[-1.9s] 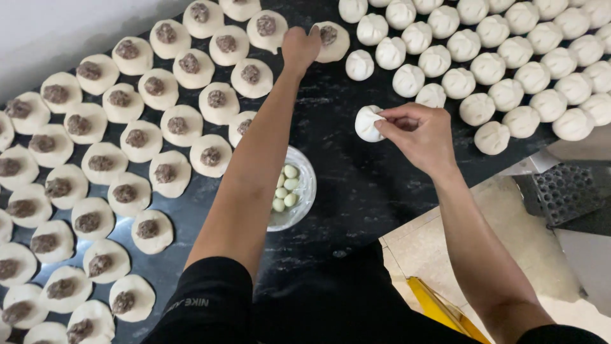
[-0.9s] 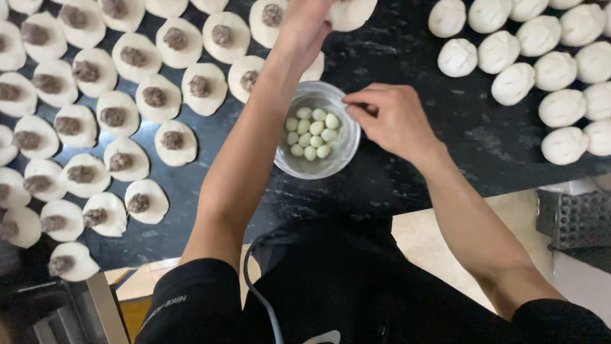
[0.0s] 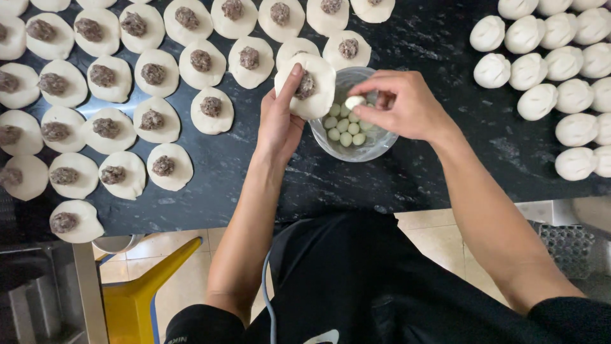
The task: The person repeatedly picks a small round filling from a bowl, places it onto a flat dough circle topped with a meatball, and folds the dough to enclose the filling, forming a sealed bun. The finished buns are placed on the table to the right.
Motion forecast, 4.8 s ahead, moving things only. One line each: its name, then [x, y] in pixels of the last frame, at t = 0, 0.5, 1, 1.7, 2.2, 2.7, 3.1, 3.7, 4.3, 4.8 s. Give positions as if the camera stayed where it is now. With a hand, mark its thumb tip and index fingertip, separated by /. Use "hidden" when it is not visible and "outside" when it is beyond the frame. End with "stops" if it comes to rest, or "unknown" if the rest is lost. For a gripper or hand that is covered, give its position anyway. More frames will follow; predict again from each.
dough wrapper with meat filling: [306, 85] [338, 88] [337, 82] [359, 94] [368, 102] [373, 102] [380, 89] [389, 98] [373, 108] [372, 105]
peeled quail egg: [355, 101] [357, 82] [336, 74] [357, 85] hidden hidden hidden hidden hidden hidden
left hand: [296, 69]/[312, 69] [333, 77]/[349, 75] [334, 77]/[341, 65] [366, 89]/[366, 69] [374, 97]/[381, 87] [378, 103]/[383, 88] [372, 88]/[386, 80] [354, 82]/[384, 76] [376, 100]/[397, 78] [346, 73]/[389, 103]
right hand: [358, 114]/[354, 99] [363, 96]/[367, 73] [372, 102]/[366, 78] [388, 103]/[392, 84] [389, 105]/[392, 83] [391, 110]/[394, 93] [399, 96]/[404, 85] [404, 96]/[407, 84] [387, 117]/[387, 103] [376, 138]/[384, 88]

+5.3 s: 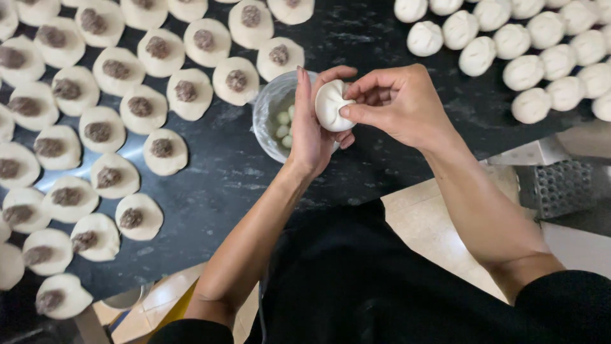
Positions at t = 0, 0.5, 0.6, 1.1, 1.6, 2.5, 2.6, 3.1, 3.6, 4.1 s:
dough wrapper with meat filling: [334, 105] [478, 75] [473, 74] [458, 74] [440, 73] stops
dough wrapper with meat filling: [280, 59] [280, 59] [280, 59] [280, 59] [290, 63] [272, 50] [244, 35] [230, 84] [255, 91] [278, 86]
peeled quail egg: hidden hidden hidden hidden hidden hidden hidden hidden [300, 98] [271, 82]
left hand: [301, 71]/[349, 75] [427, 54]/[429, 65] [409, 51]/[414, 57] [259, 47]/[258, 52] [274, 55]/[266, 63] [275, 62]/[260, 24] [251, 46]/[241, 19] [209, 74]/[224, 67] [238, 81]/[253, 77] [277, 82]/[279, 73]
right hand: [348, 111]/[350, 97] [483, 74]/[489, 69] [480, 72]/[486, 67] [411, 49]/[408, 41] [289, 43]/[286, 34] [298, 59]/[287, 37] [299, 90]/[288, 78] [293, 124]/[285, 109] [301, 106]/[301, 91] [286, 95]/[278, 71]

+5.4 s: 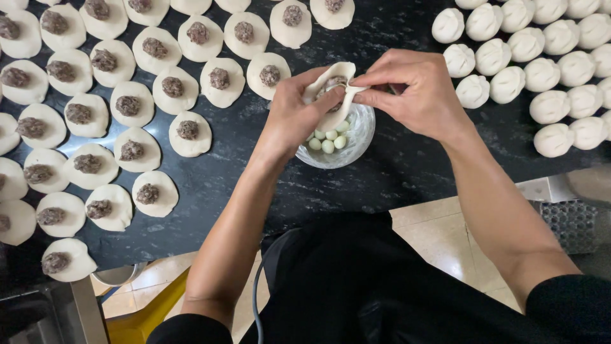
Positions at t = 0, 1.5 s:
dough wrapper with meat filling: [331, 96] [349, 96]
left hand: [344, 91]/[345, 75] [329, 80]/[356, 74]

